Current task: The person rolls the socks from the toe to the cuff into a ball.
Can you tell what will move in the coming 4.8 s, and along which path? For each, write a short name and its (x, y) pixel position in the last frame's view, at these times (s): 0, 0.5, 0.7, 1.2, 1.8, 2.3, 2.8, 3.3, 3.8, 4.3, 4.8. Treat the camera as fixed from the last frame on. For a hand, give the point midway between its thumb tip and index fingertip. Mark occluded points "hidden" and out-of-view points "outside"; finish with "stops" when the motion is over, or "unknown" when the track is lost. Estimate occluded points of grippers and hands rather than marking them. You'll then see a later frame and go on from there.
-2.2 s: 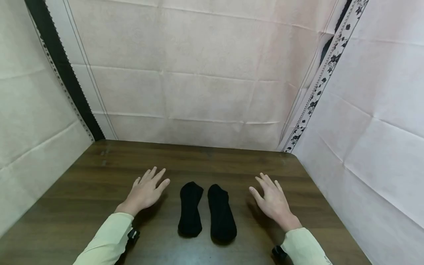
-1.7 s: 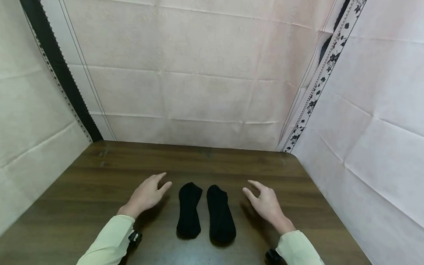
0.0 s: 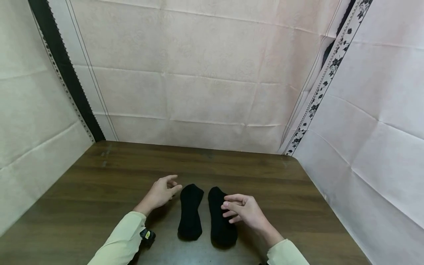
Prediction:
left hand: (178, 181) (180, 182) (181, 182) (184, 183) (185, 187) (186, 190) (184, 192) (184, 192) (184, 191) (183, 192) (185, 188)
right hand: (223, 201) (214, 207) (210, 210) (203, 215) (197, 219) (194, 224) (192, 229) (189, 232) (189, 237) (190, 237) (194, 232)

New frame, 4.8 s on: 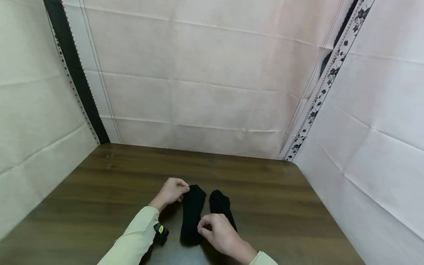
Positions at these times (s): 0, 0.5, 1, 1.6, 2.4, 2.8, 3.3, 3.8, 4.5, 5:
black ankle sock: (192, 215) (199, 207) (213, 211) (221, 214) (221, 218) (221, 220) (221, 222) stops
left hand: (188, 189) (192, 184) (205, 186) (213, 188) (214, 193) (214, 194) (212, 198) (213, 200) (214, 222) (218, 249)
right hand: (197, 231) (206, 224) (221, 227) (227, 230) (226, 234) (225, 236) (225, 241) (222, 242) (223, 242) (221, 250)

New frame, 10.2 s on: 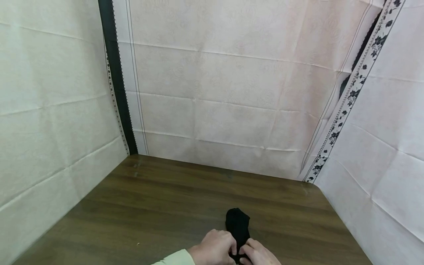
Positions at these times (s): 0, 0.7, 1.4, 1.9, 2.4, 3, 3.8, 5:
left hand: (235, 261) (233, 255) (234, 253) (233, 256) (233, 252) stops

